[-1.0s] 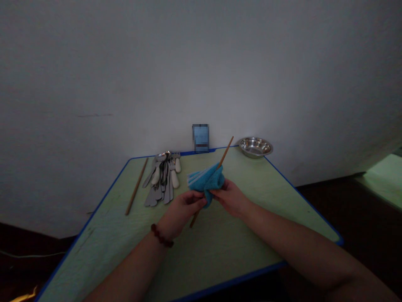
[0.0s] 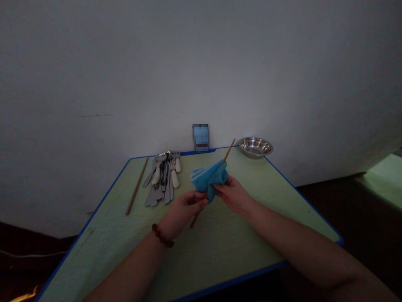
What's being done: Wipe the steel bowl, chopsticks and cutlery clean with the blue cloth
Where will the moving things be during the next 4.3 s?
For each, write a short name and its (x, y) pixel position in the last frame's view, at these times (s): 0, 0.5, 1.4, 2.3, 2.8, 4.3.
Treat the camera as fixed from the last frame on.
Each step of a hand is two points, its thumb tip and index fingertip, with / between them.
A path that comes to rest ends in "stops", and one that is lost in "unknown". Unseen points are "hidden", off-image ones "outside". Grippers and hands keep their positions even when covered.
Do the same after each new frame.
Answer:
blue cloth: (211, 177) (211, 177) (210, 178) (215, 173) (217, 171) (225, 164)
right hand: (213, 184)/(212, 178) (213, 184)/(213, 178) (212, 185)/(212, 179) (219, 178)/(219, 173) (220, 176)/(221, 171) (227, 168)/(229, 165)

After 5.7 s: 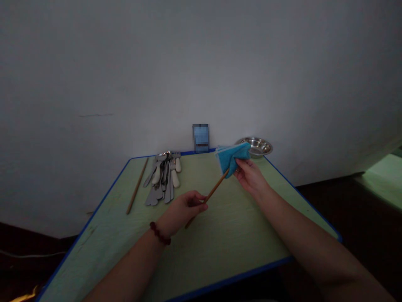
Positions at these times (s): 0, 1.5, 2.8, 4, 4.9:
blue cloth: (232, 158) (238, 154) (230, 158) (229, 159) (220, 167)
left hand: (209, 207)/(206, 203) (206, 203)/(204, 203) (207, 202)/(205, 202) (208, 203)/(206, 202) (209, 198)/(207, 200)
right hand: (235, 159)/(237, 157) (241, 155)/(243, 154) (234, 159)/(237, 159) (234, 161)/(235, 160) (226, 171)/(226, 168)

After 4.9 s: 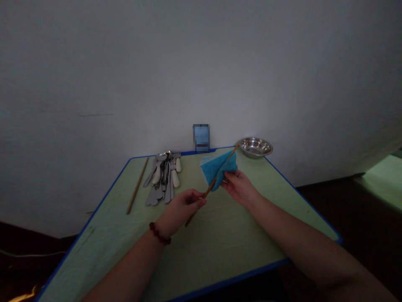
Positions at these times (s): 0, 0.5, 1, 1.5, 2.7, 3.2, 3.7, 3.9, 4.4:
blue cloth: (219, 169) (218, 169) (220, 168) (224, 164) (231, 159) (234, 156) (234, 156) (234, 157) (229, 160)
right hand: (224, 173)/(224, 170) (223, 174)/(223, 170) (225, 172)/(225, 169) (229, 167)/(230, 165) (235, 161)/(236, 160) (237, 159)/(240, 157) (238, 159)/(240, 157) (238, 159)/(240, 157) (234, 163)/(236, 161)

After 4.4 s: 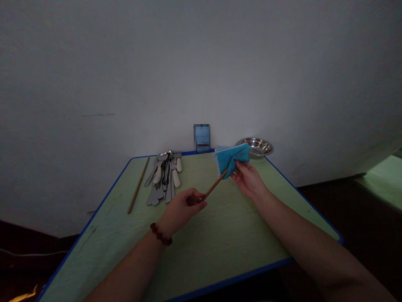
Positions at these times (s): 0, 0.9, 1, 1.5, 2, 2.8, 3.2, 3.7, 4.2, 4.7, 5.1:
blue cloth: (231, 159) (227, 162) (227, 162) (225, 164) (222, 168) (224, 165) (230, 159) (238, 154) (244, 150) stops
wooden chopstick: (215, 185) (215, 185) (215, 185) (215, 185) (214, 184) (215, 184) (216, 184) (217, 184) (219, 180) stops
right hand: (235, 162)/(238, 160) (232, 166)/(233, 165) (231, 165)/(233, 164) (230, 167)/(231, 167) (226, 170)/(227, 169) (229, 168)/(230, 166) (235, 162)/(237, 160) (241, 157)/(244, 155) (246, 156)/(248, 152) (244, 157)/(246, 153) (242, 159)/(245, 152)

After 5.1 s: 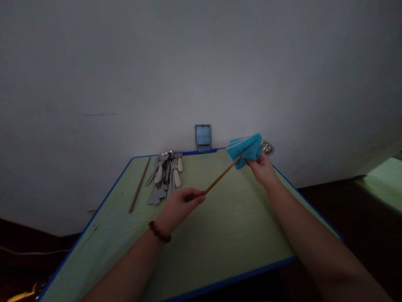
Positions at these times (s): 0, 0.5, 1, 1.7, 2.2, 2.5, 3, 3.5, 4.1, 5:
blue cloth: (245, 149) (245, 149) (245, 150) (243, 150) (236, 156) (230, 159) (226, 163) (221, 168) (221, 168) (231, 161)
left hand: (206, 197)/(205, 198) (206, 198)/(205, 199) (205, 197)/(205, 198) (208, 198)/(205, 199) (210, 198)/(207, 199) (211, 199)/(208, 199) (213, 198)/(209, 200) (214, 197)/(210, 199) (215, 198)/(208, 201) (213, 202)/(213, 201)
right hand: (245, 158)/(247, 152) (244, 160)/(247, 152) (245, 161)/(247, 154) (246, 156)/(247, 153) (241, 159)/(241, 158) (236, 163)/(237, 163) (231, 167)/(231, 167) (227, 171)/(227, 170) (228, 171)/(227, 170) (236, 162)/(236, 163)

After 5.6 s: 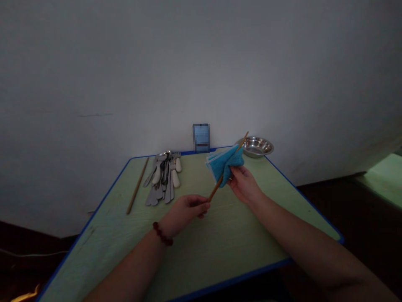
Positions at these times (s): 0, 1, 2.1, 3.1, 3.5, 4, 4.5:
blue cloth: (225, 164) (217, 172) (211, 210) stops
wooden chopstick: (225, 172) (222, 169) (213, 204) (208, 199) (203, 194) (205, 198) (208, 202)
left hand: (211, 206)/(211, 207) (213, 204)/(215, 203) (193, 184)/(196, 180) (189, 182)/(191, 181) (186, 181)/(187, 179) (189, 181)/(189, 181) (193, 183)/(191, 185)
right hand: (230, 165)/(229, 166) (222, 174)/(220, 171) (211, 204)/(205, 203) (213, 206)/(205, 203) (213, 205)/(206, 204) (212, 207)/(205, 205) (211, 208)/(204, 205)

